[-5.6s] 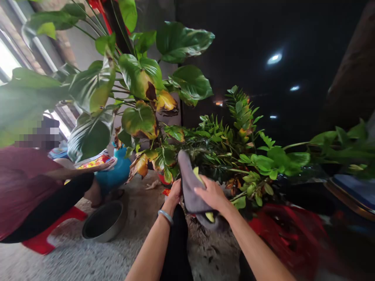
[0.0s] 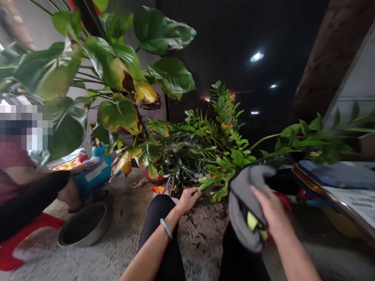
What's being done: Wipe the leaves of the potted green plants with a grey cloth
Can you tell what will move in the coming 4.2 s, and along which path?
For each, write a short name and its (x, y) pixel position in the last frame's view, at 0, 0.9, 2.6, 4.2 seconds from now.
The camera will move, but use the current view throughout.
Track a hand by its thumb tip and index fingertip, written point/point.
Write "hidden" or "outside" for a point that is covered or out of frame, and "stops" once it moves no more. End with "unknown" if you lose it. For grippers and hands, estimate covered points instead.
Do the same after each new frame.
grey and yellow cloth: hidden (273, 227) (241, 211) (198, 248)
left hand: (200, 192)/(197, 199) (200, 192)/(198, 199) (200, 192)/(199, 198) (189, 186)/(190, 188)

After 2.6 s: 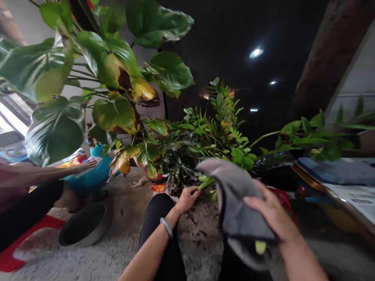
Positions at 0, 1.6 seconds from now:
grey and yellow cloth: (241, 209) (198, 247)
left hand: (200, 190)/(200, 197) (188, 185)/(190, 186)
right hand: (243, 196)/(238, 185) (209, 250)/(200, 227)

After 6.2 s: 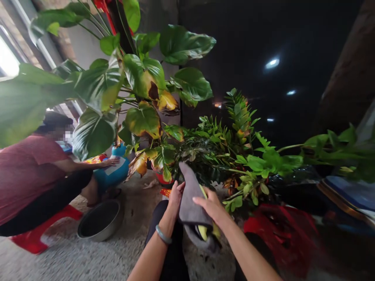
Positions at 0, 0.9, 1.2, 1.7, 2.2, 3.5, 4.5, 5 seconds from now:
grey and yellow cloth: (196, 209) (212, 222) (203, 216) (196, 225) (209, 213) (197, 227) (175, 195) (191, 195)
left hand: (179, 178)/(187, 180) (208, 217)/(208, 200) (189, 204)/(186, 196) (197, 198)/(192, 182) (221, 203)/(216, 171) (197, 216)/(197, 217) unknown
right hand: (193, 197)/(191, 190) (218, 204)/(210, 191) (228, 199)/(225, 189) (209, 224)/(204, 221) (187, 244)/(186, 212) (190, 202)/(192, 208) (174, 221)/(162, 189) (229, 177)/(226, 174)

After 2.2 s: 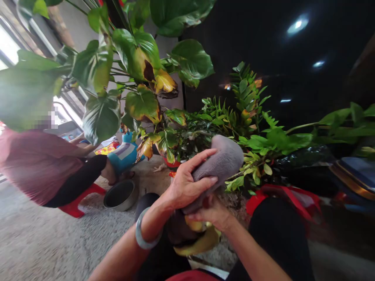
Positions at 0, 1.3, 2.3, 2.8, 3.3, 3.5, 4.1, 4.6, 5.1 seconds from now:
grey and yellow cloth: (205, 187) (195, 199) (172, 171) (190, 173) (194, 174) (190, 181) (191, 190) (200, 178) (202, 202)
left hand: (215, 178)/(212, 150) (195, 190)/(197, 192) unknown
right hand: (185, 211)/(185, 187) (189, 179)/(191, 184) (171, 192)/(159, 165) (227, 157)/(224, 154) (224, 167)/(218, 165) (228, 171)/(218, 167) (230, 172)/(221, 173) (233, 160)/(222, 166) (227, 191)/(231, 190)

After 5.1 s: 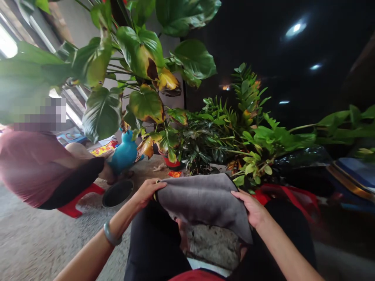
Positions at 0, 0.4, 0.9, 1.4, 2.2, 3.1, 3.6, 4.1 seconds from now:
grey and yellow cloth: (204, 201) (200, 188) (215, 201) (221, 179) (213, 185) (202, 184) (206, 185) (218, 163)
left hand: (169, 182)/(165, 184) (223, 194)/(222, 180) (202, 215)/(206, 202) (199, 194)/(192, 186) (221, 194)/(215, 193) (202, 178)/(196, 174) (204, 174)/(200, 172) (214, 151)/(209, 148)
right hand: (229, 191)/(233, 190) (204, 196)/(207, 177) (229, 166)/(228, 168) (231, 172)/(229, 170) (211, 195)/(210, 202) (263, 175)/(258, 176) unknown

